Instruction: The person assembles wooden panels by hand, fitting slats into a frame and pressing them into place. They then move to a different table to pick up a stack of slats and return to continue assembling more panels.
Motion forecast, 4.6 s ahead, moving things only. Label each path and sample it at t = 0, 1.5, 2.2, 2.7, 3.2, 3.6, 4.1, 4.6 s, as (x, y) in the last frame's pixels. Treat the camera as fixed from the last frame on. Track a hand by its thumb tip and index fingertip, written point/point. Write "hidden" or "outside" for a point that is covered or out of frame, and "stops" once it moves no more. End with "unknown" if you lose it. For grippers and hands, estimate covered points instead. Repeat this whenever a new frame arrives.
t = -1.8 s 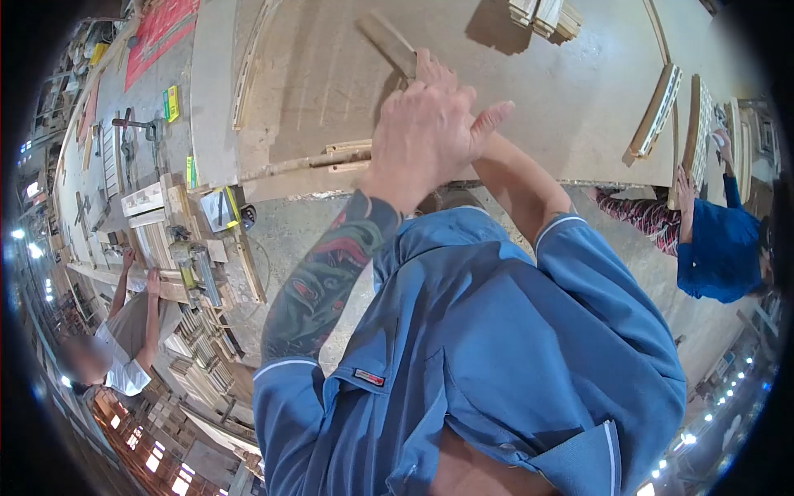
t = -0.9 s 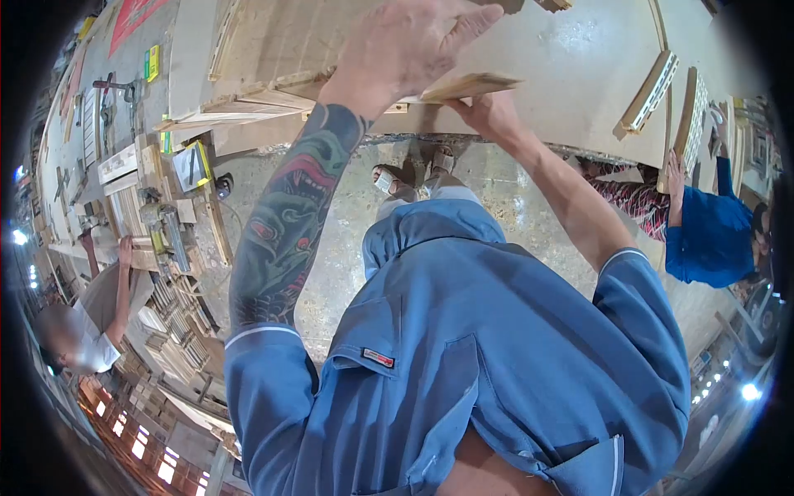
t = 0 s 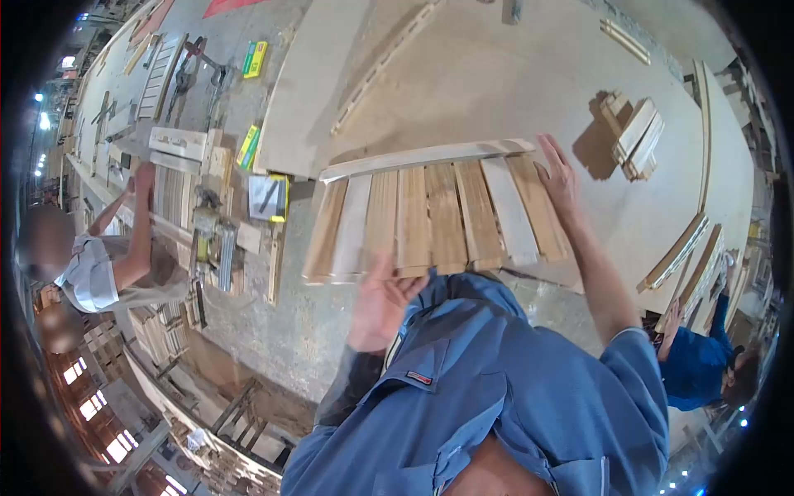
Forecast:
slatted wooden panel: (428, 213) hidden outside outside hidden hidden hidden hidden
long slotted wooden rail: (676, 252) (640, 245) (401, 29) (460, 227) stops
tan wooden slat: (537, 206) hidden outside hidden hidden hidden hidden hidden
tan wooden slat: hidden hidden hidden hidden hidden hidden (487, 140) (453, 104)
tan wooden slat: hidden hidden hidden hidden hidden hidden (549, 164) (544, 143)
left hand: (377, 251)/(402, 243) (609, 247)/(606, 221) (378, 88)/(352, 80) (398, 221)/(401, 207) (516, 180)/(517, 152) (630, 132)/(616, 129) (470, 157)/(457, 133) (459, 131)/(438, 109)
right hand: (540, 163)/(540, 139) (587, 266)/(586, 261) (516, 249)/(523, 234) (518, 255)/(523, 228) (624, 192)/(632, 192) (632, 153)/(630, 157) (554, 193)/(561, 194) (533, 156)/(544, 162)

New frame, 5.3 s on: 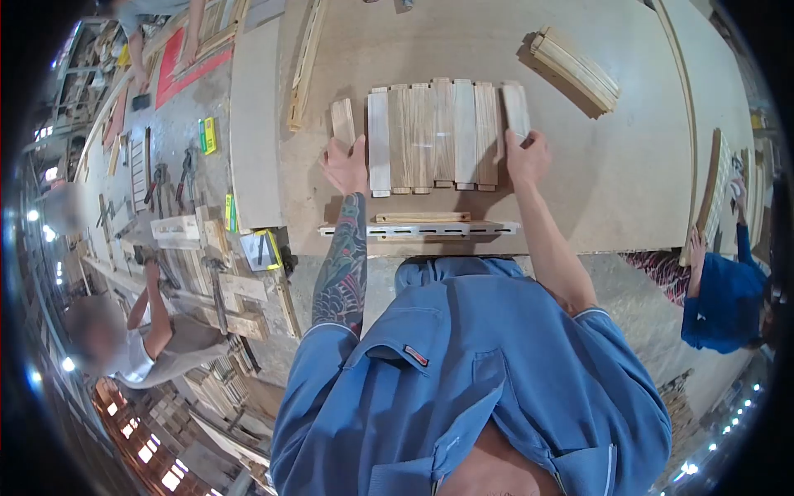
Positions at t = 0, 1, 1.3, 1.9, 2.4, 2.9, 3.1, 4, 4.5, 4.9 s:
tan wooden slat: (344, 129) (337, 198) (327, 224) hidden hidden hidden hidden hidden hidden hidden
whitish wooden slat: (380, 140) (380, 140) (380, 140) (379, 122) (373, 162) (368, 209) hidden hidden hidden hidden
tan wooden slat: (421, 138) (421, 138) (421, 138) (421, 138) (421, 138) (421, 138) (421, 138) (377, 119) (391, 207) hidden
tan wooden slat: (516, 118) (505, 137) stops
left hand: (363, 141)/(342, 142) (240, 220)/(254, 215) (264, 242)/(280, 222) (320, 244)/(311, 229) (284, 219)/(293, 192) (279, 237)/(290, 199) (327, 245)/(325, 210) (325, 239)/(327, 218) (320, 227)/(322, 208) (356, 240)/(346, 212)
right hand: (503, 133)/(518, 137) (331, 231)/(331, 219) (324, 237)/(326, 226) (367, 173)/(375, 142) (356, 201)/(367, 188) (351, 244)/(352, 230) (357, 240)/(345, 235) (385, 162)/(402, 155) (371, 237)/(377, 225) (377, 247)/(372, 238)

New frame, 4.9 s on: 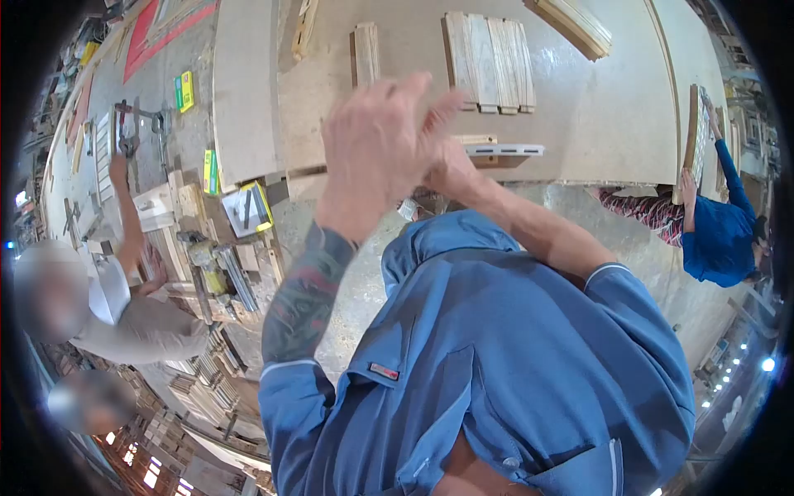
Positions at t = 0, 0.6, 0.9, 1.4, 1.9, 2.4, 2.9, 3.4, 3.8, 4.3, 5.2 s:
tan wooden slat: (366, 55) (343, 56) (461, 53) (473, 129) hidden hidden hidden hidden hidden hidden hidden
tan wooden slat: (460, 58) (460, 58) (460, 58) (460, 58) (460, 58) (480, 78) (503, 103) (488, 140) hidden hidden hidden
tan wooden slat: (522, 67) (522, 67) (522, 67) (522, 67) (522, 67) (522, 67) (522, 67) (522, 67) (549, 80) stops
left hand: (450, 96)/(417, 82) (458, 95)/(434, 82) (449, 93)/(426, 86) (455, 91)/(427, 89) (488, 87)/(449, 76) (508, 103)/(471, 97) (507, 96)/(469, 93) (500, 88)/(471, 89) (486, 88)/(462, 81) (490, 95)/(466, 83) (535, 96)/(499, 85)
right hand: (409, 166)/(405, 155) (357, 86)/(377, 62) (444, 91)/(441, 88) (442, 155)/(442, 144) (451, 158)/(438, 144) (427, 107)/(422, 89) (476, 143)/(469, 131) (473, 156)/(467, 142) (549, 97)/(562, 85) (517, 75)/(530, 78) (471, 159)/(474, 147)

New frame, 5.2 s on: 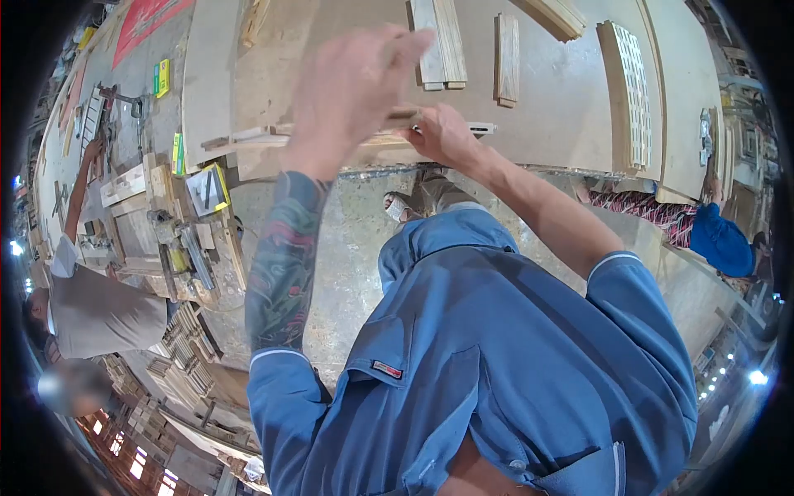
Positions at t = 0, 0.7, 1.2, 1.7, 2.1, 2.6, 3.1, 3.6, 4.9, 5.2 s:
long slotted wooden rail: (385, 131) (385, 131) (385, 131) (385, 131) (385, 131) (385, 131) (385, 131) (385, 131) (362, 93) (345, 80)
whitish wooden slat: (427, 43) (427, 43) (427, 43) (427, 43) (420, 35) (489, 104) hidden hidden (402, 1) outside
tan wooden slat: (450, 41) (485, 56) (448, 106) hidden hidden hidden hidden hidden (366, 11) (358, 3)
tan wooden slat: (507, 60) (507, 60) (507, 60) (507, 60) (507, 60) (507, 60) (507, 60) (517, 51) outside outside
left hand: (425, 43)/(401, 42) (448, 54)/(413, 53) (440, 57)/(418, 51) (510, 84)/(477, 70) (533, 88)/(481, 69) (535, 88)/(483, 66) (575, 91)/(531, 68) (565, 91)/(510, 75) (372, 243)/(393, 232) (353, 212)/(373, 203)
right hand: (402, 133)/(405, 120) (463, 80)/(459, 73) (434, 129)/(440, 123) (440, 72)/(451, 59) (438, 70)/(435, 69) (466, 127)/(464, 118) (467, 134)/(462, 121) (517, 79)/(512, 78) (462, 71)/(461, 68) (441, 55)/(436, 51)

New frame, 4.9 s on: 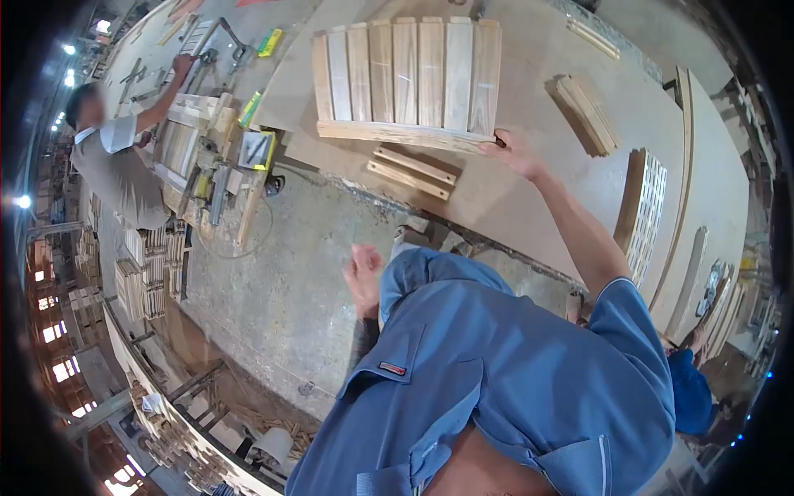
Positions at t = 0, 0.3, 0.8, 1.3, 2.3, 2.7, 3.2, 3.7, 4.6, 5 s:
long slotted wooden rail: (404, 136) (397, 121) (397, 119) (396, 117) (378, 107) (398, 110) (411, 111) (416, 112) (375, 106) (380, 103)
whitish wooden slat: (340, 74) (343, 65) (338, 66) (336, 102) hidden hidden hidden hidden hidden hidden
whitish wooden slat: (458, 76) (457, 69) (457, 66) (466, 80) (471, 79) (473, 79) (515, 57) (553, 39) hidden hidden
tan wooden slat: (485, 79) (482, 72) (483, 70) (496, 83) hidden hidden (526, 139) stops
left hand: (353, 247)/(374, 250) (351, 216)/(370, 220) (358, 166)/(369, 170) (354, 70)/(346, 50) (357, 84)/(347, 72) (358, 83)/(347, 68) (371, 86)/(363, 75) (368, 89)/(362, 79) (351, 81)/(352, 62) (349, 78)/(346, 67)
right hand: (482, 148)/(485, 146) (476, 131)/(476, 127) (474, 127)/(476, 124) (496, 104)/(499, 90) (394, 74)/(398, 71) (463, 20)/(469, 7) (514, 86)/(529, 60) (577, 38)/(577, 26) (399, 39)/(394, 28) (392, 75)/(403, 66)

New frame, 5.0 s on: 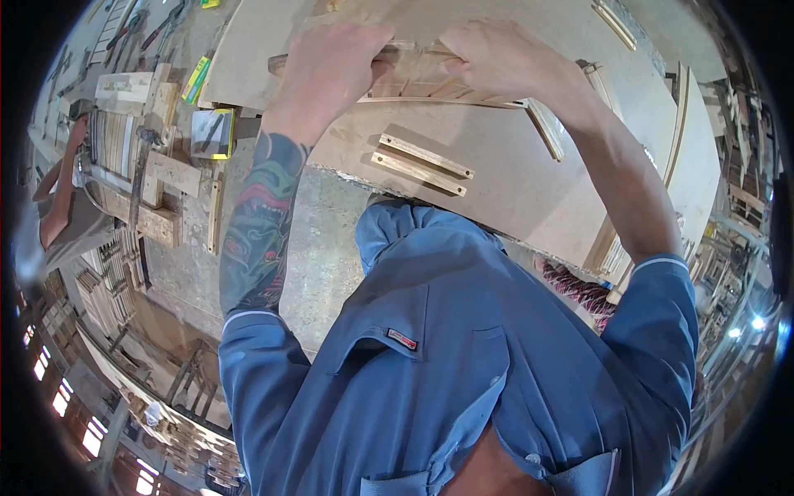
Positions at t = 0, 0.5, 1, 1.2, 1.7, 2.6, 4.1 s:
long slotted wooden rail: (416, 100) (456, 104) (457, 107) (449, 106) (447, 102) outside hidden
whitish wooden slat: hidden (366, 92) (369, 87) (365, 86) (365, 84) (327, 34) hidden
whitish wooden slat: hidden (545, 92) (531, 90) (529, 88) (528, 87) (466, 40) hidden
tan wooden slat: (545, 130) (535, 116) (586, 116) (575, 109) (548, 97) (488, 38) hidden
left hand: (380, 65)/(375, 47) (380, 70)/(378, 38) (371, 59)/(364, 29) (369, 60)/(367, 27) (366, 60)/(364, 26) (344, 93)/(356, 70) (554, 210)/(550, 179)
right hand: (447, 70)/(455, 53) (545, 141)/(562, 134) (618, 125)/(618, 118) (603, 105)/(604, 93) (555, 97)/(547, 65) (501, 80)/(495, 52) (550, 252)/(555, 242)

